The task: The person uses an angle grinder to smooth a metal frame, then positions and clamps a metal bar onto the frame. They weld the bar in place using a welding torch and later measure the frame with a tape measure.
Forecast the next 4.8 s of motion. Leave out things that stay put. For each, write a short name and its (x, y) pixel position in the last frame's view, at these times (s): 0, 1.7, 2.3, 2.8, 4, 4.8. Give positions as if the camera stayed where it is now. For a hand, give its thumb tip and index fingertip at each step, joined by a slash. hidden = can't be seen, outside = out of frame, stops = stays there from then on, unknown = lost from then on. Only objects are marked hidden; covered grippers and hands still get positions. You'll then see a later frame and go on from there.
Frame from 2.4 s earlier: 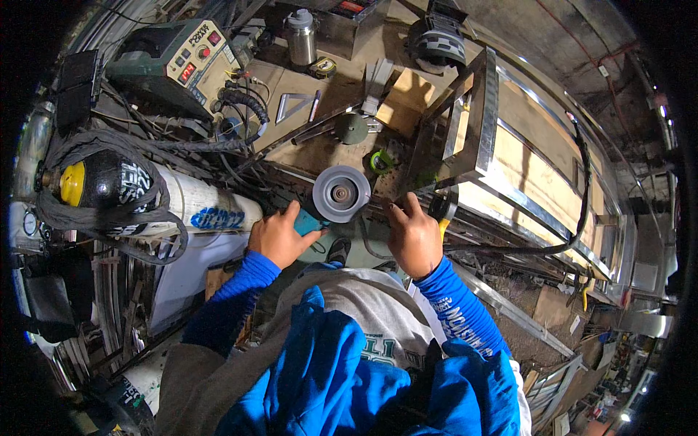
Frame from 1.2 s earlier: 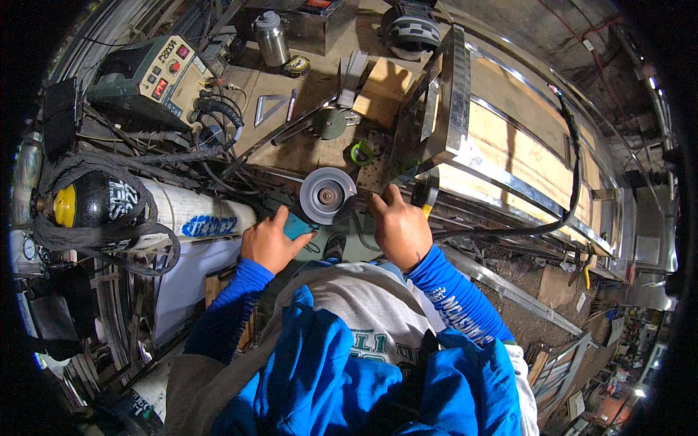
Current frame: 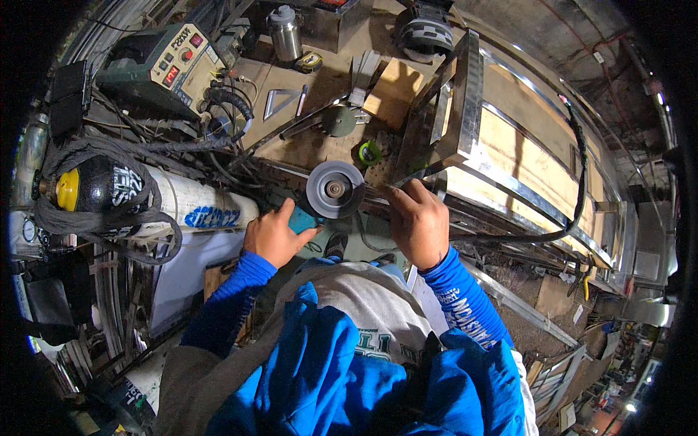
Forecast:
teal angle grinder: (324, 199) (311, 189) (332, 152) (339, 135) (359, 146) (359, 146)
thin tungsten electrode: (374, 189) (394, 182) (478, 260) (470, 228) (459, 88) (468, 63)
black TIG welding torch with pink nozzle: (571, 116) (571, 116) (571, 116) (571, 116) (572, 126) (535, 81)
left hand: (314, 231)/(289, 206) (318, 225)/(293, 207) (330, 179)/(311, 163) (330, 164)/(312, 141) (461, 111)/(461, 92) (465, 71)/(462, 62)
right hand: (399, 208)/(387, 191) (405, 204)/(392, 203) (478, 270)/(468, 265) (473, 254)/(476, 237) (567, 133)/(562, 149) (549, 116)/(547, 113)

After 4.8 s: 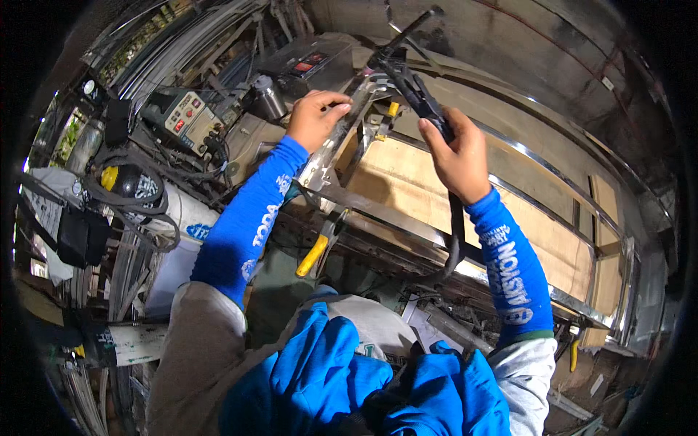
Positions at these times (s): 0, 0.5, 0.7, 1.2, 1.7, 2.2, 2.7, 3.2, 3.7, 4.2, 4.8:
black TIG welding torch with pink nozzle: (414, 93) (405, 94) (405, 94) (399, 103) (396, 112) (394, 114) (384, 119) (390, 123) stops
left hand: (346, 106)/(347, 99) (347, 106)/(346, 99) (347, 105)/(346, 98) (347, 105)/(343, 99) (343, 108)/(342, 80) (353, 68)/(356, 67) (354, 82)/(351, 79) (367, 90)/(363, 86) (364, 91)/(359, 89) (365, 92)/(353, 91) (359, 89)/(358, 89)
right hand: (420, 120)/(432, 121) (421, 129)/(429, 125) (421, 128)/(429, 122) (414, 133)/(428, 136) (406, 138)/(422, 143) (407, 141)/(421, 142) (399, 145)/(413, 144) (405, 141)/(418, 150) (404, 144)/(416, 144) stops

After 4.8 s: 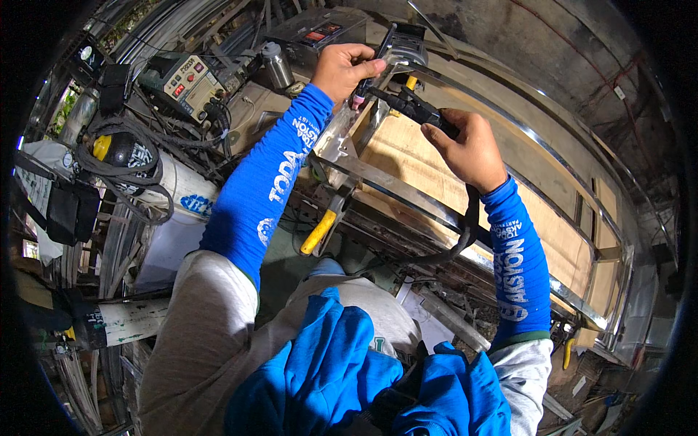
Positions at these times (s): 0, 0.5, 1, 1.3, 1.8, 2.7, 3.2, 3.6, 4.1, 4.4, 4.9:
black TIG welding torch with pink nozzle: (410, 105) (493, 79) (609, 198) (601, 195) (594, 194) (601, 198) stops
short flat metal bar: hidden hidden hidden hidden hidden hidden hidden hidden (324, 103) (280, 96) (288, 218)
short flat metal bar: hidden hidden hidden hidden hidden hidden hidden hidden (322, 102) (279, 93) (287, 215)
left hand: (384, 65)/(382, 65) (387, 55)/(379, 43) (373, 81)/(355, 55) (371, 81)/(353, 53) (363, 68)/(354, 61) (313, 119)/(313, 117) (351, 127)/(341, 117) (337, 126)/(334, 117) (324, 92)/(327, 99) (266, 114)/(285, 113) (306, 294)/(297, 281)
right hand: (428, 129)/(437, 127) (499, 96)/(503, 110) (608, 203)/(609, 209) (599, 199)/(605, 201) (605, 205)/(596, 209) (528, 212)/(523, 215) (512, 209)/(509, 217) (511, 202)/(507, 210) (507, 202)/(504, 208) (502, 206)/(501, 210) (384, 320)/(386, 278)

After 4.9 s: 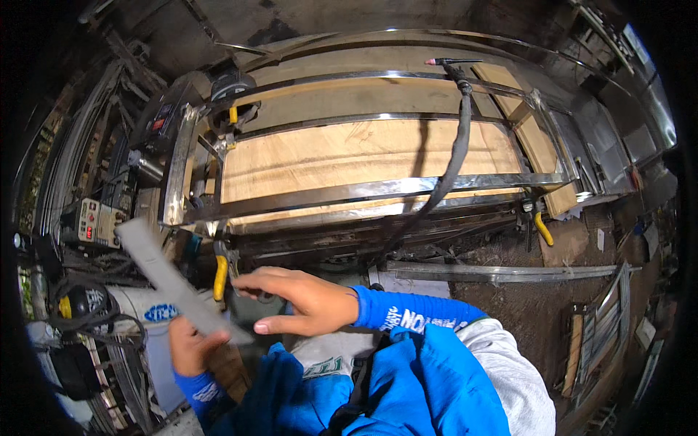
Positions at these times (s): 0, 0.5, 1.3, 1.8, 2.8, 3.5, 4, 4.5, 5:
short flat metal bar: (180, 283) (419, 299) (462, 167) (444, 155) stops
short flat metal bar: (178, 281) (395, 304) (289, 292) (296, 317) (296, 303) (302, 301) (301, 306) (299, 304) (294, 291)
left hand: (227, 332)/(217, 326) (360, 309)/(379, 291) (307, 325)/(309, 314) (318, 346)/(319, 335) (315, 332)/(319, 322) (318, 331)/(322, 321) (316, 333)/(320, 323) (314, 335)/(318, 325) (312, 324)/(313, 315)
right hand: (259, 321)/(238, 287) (402, 298)/(388, 291) (467, 176)/(464, 170) (450, 161)/(452, 163) (454, 157)/(455, 158) (443, 174)/(454, 169) (445, 172)/(455, 166) (442, 174)/(452, 169) (471, 200)/(470, 216)

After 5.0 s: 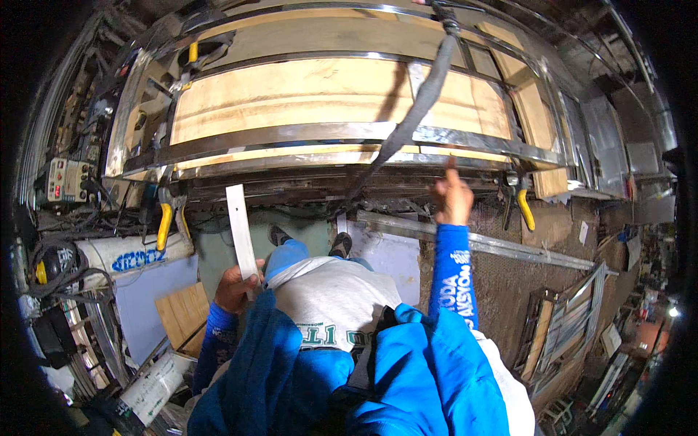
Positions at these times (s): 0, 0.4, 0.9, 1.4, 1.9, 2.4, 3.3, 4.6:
short flat metal bar: (242, 239) (248, 232) (250, 236) (250, 230) (246, 226) (250, 215) (236, 212) (242, 208)
left hand: (256, 276)/(262, 265) (261, 273)/(265, 260) (261, 276)/(266, 265) (260, 272)/(265, 260) (255, 269)/(260, 258) (253, 258)/(262, 250) (240, 251)/(248, 239) (248, 244)/(255, 234)
right hand: (449, 162)/(445, 179) (429, 147)/(434, 140) (428, 146)/(432, 141) (431, 147)/(434, 144) (427, 148)/(430, 145) (429, 159)/(432, 154) (436, 158)/(434, 155) (435, 151)/(434, 151)

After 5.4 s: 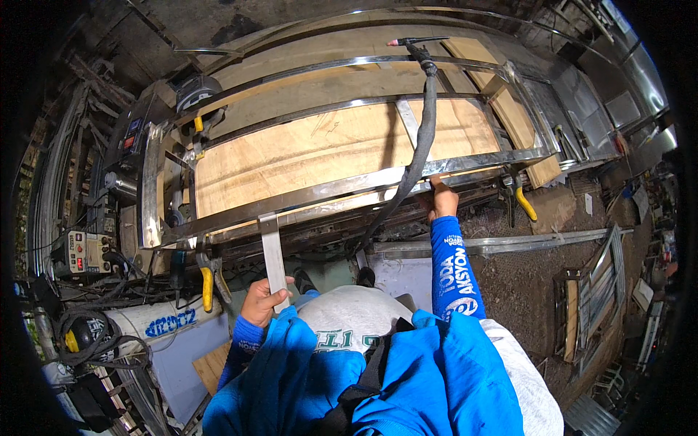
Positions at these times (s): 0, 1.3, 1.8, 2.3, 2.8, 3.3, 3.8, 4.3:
short flat metal bar: (274, 263) (292, 166) (295, 160) (299, 160) (297, 160) (300, 162) stops
left hand: (286, 292)/(290, 282) (307, 181)/(298, 177) (300, 179)/(296, 180) (297, 179)/(286, 179) (302, 234)/(295, 210) (302, 225)/(292, 212) stops
right hand: (430, 174)/(431, 174) (376, 251)/(373, 254) (316, 223)/(315, 220) (313, 210)/(314, 203) (315, 207)/(319, 199) (319, 207)/(320, 203) (313, 207)/(317, 200) (312, 207)/(316, 201)

